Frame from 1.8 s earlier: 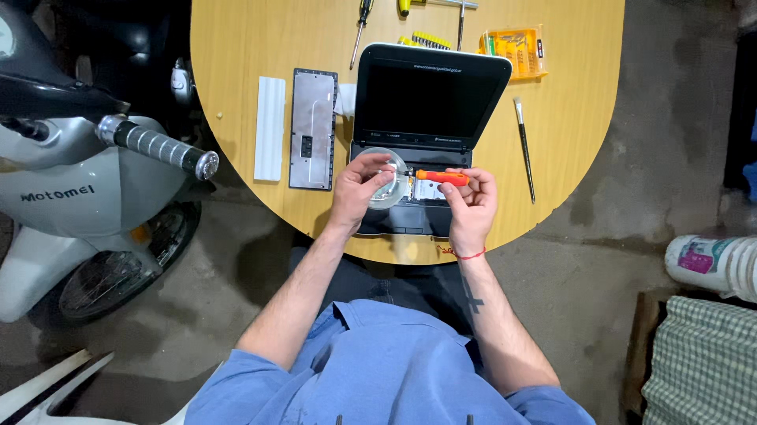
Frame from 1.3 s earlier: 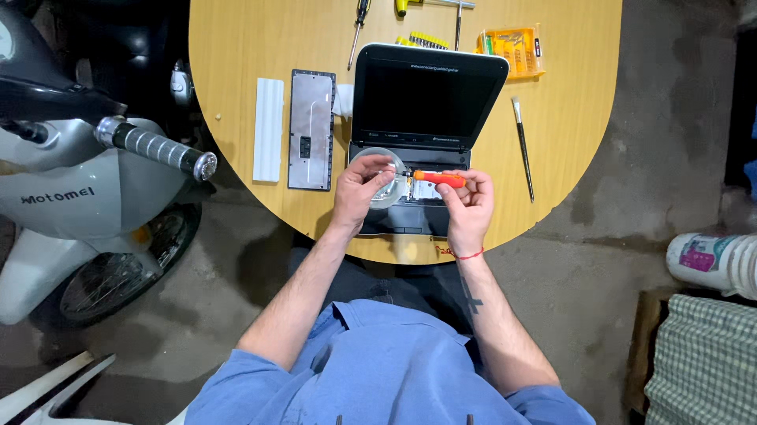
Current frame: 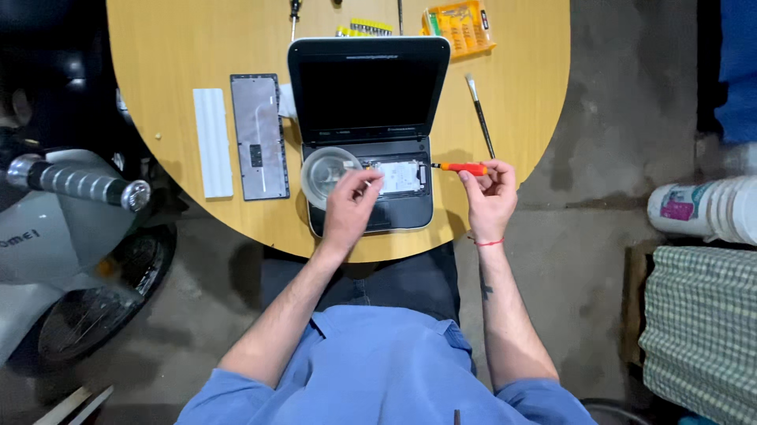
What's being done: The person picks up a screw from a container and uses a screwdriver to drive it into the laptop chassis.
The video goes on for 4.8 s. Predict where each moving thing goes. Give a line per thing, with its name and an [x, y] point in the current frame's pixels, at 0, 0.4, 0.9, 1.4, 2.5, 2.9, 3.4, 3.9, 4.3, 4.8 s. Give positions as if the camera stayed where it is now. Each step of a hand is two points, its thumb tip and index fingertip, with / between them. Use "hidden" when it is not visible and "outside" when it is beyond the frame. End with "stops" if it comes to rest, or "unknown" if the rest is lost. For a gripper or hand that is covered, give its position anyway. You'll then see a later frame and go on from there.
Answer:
orange-red handled screwdriver: [461, 168] [457, 164] [449, 161] [446, 160] [447, 159] [445, 160] [453, 156] [456, 163] stops
left hand: [381, 185]/[383, 175] [417, 198]/[414, 180] [421, 191]/[412, 169] [421, 190]/[414, 169] [425, 189]/[418, 164] [425, 189]/[418, 163] [425, 187]/[415, 160] [421, 171]/[427, 166] [423, 161]/[423, 157] [418, 160]/[420, 153]
right hand: [464, 173]/[487, 164] [457, 168]/[478, 159] [451, 165]/[470, 154] [445, 165]/[463, 154] [440, 159]/[448, 149] [437, 161]/[444, 148] [450, 154]/[460, 139] [460, 158]/[468, 143] [462, 164]/[467, 157] [456, 170]/[464, 149]

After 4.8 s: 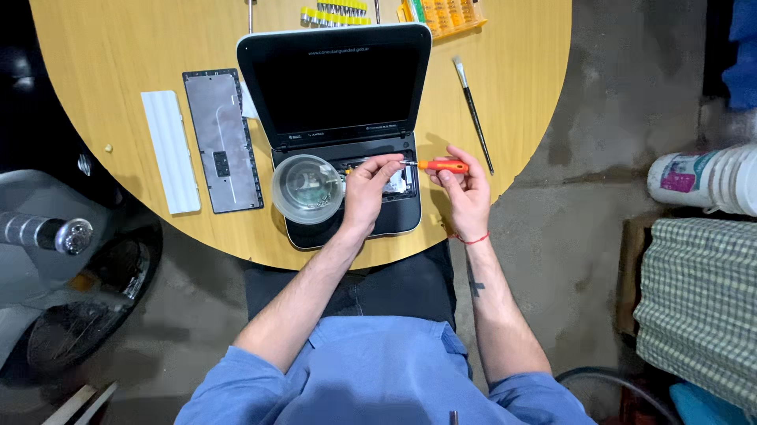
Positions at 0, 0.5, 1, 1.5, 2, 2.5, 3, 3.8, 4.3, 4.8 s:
left hand: [400, 162]/[402, 153] [410, 175]/[401, 151] [408, 190]/[396, 166] [406, 190]/[397, 167] [398, 174]/[400, 157] [402, 171]/[407, 166] [400, 170]/[402, 170] [403, 176]/[399, 161] [406, 180]/[399, 163] [409, 184]/[402, 162]
right hand: [443, 170]/[451, 146] [448, 167]/[458, 147] [433, 162]/[443, 135] [428, 161]/[436, 135] [451, 157]/[457, 135] [450, 160]/[456, 139] [439, 168]/[447, 144] [439, 162]/[446, 138] [428, 162]/[434, 138] [427, 165]/[429, 139]

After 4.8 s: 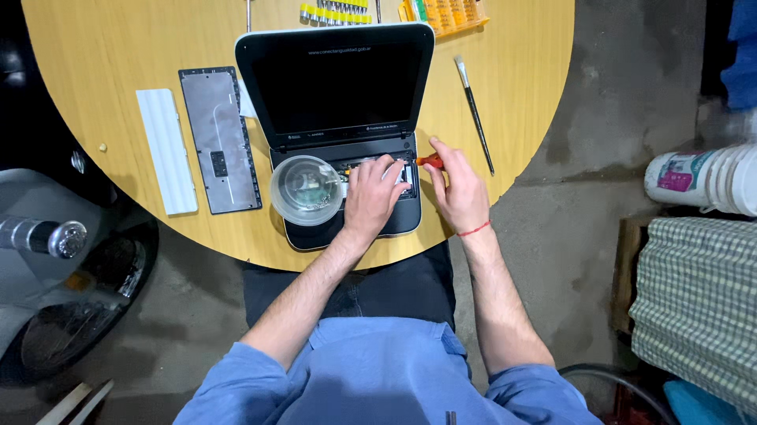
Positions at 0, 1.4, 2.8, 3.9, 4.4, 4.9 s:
right hand: [428, 166]/[430, 141] [425, 166]/[428, 142] [446, 162]/[456, 135] [429, 166]/[440, 141] [423, 164]/[431, 137] [436, 158]/[448, 130]

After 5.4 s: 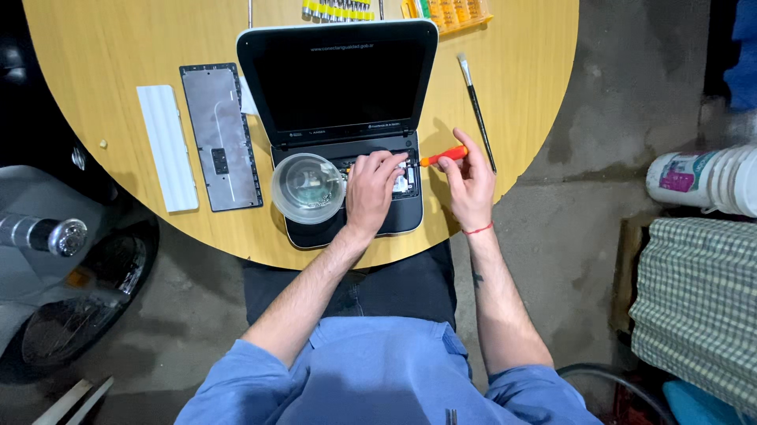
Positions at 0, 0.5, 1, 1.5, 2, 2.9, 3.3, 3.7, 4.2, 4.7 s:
orange-red handled screwdriver: [441, 157] [442, 158] [444, 158] [445, 158] [435, 166] [427, 171] [429, 170] [434, 168] [444, 167] [441, 160]
right hand: [444, 158]/[458, 129] [444, 157]/[458, 130] [446, 158]/[461, 130] [448, 159]/[462, 130] [432, 170]/[445, 139] [424, 179]/[428, 150] [428, 176]/[433, 148] [434, 174]/[441, 147] [443, 169]/[454, 154] [438, 161]/[450, 145]

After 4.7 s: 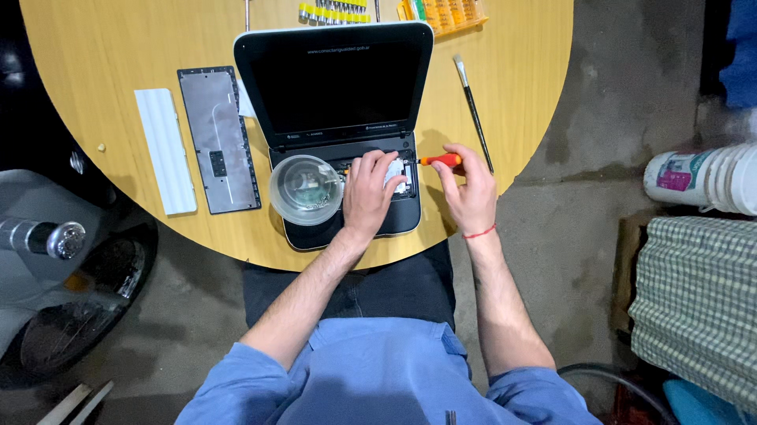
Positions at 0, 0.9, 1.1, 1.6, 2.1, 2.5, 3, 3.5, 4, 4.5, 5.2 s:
orange-red handled screwdriver: [439, 161] [436, 156] [436, 155] [435, 157] [435, 156] [431, 158] [433, 157] [435, 156] [443, 162] [443, 165] [437, 196]
left hand: [408, 178]/[396, 155] [412, 185]/[397, 161] [412, 185]/[397, 161] [414, 187]/[401, 164] [413, 185]/[402, 163] [413, 187]/[402, 163] [413, 187]/[400, 163] [413, 187]/[401, 164] [405, 172]/[399, 156] [405, 170]/[406, 165] [405, 189]/[406, 185]
right hand: [436, 162]/[448, 146] [431, 157]/[441, 142] [430, 156]/[441, 140] [427, 159]/[437, 142] [428, 160]/[437, 142] [425, 161]/[433, 142] [426, 160]/[435, 141] [428, 159]/[438, 140] [448, 160]/[456, 143] [450, 167]/[457, 149] [435, 204]/[438, 181]

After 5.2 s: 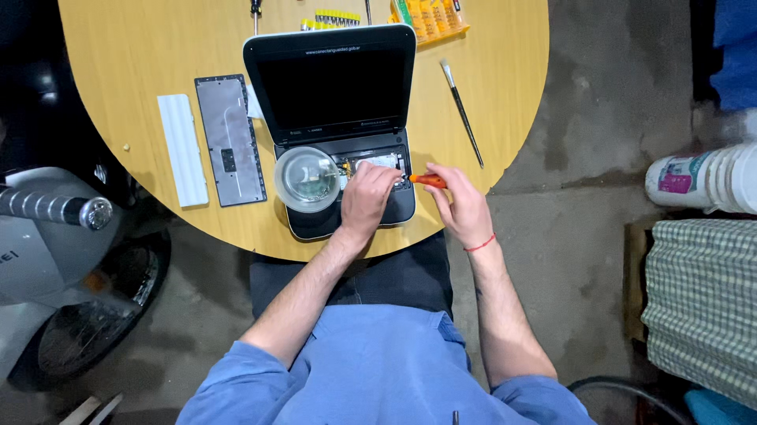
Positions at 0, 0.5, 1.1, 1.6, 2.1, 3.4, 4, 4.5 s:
orange-red handled screwdriver: [427, 179] [433, 181] [423, 192] [417, 199] [412, 214] [404, 224] [390, 223] [405, 217]
left hand: [399, 178]/[400, 175] [399, 181]/[400, 177] [394, 190]/[394, 179] [370, 194]/[372, 186] [366, 207]/[359, 181] [360, 211]/[354, 191] [359, 209]/[361, 194] [365, 209]/[370, 195]
right hand: [425, 187]/[427, 165] [434, 184]/[440, 168] [426, 194]/[433, 178] [424, 204]/[432, 183] [416, 220]/[426, 200] [404, 232]/[409, 215] [404, 234]/[392, 222] [401, 225]/[406, 207]

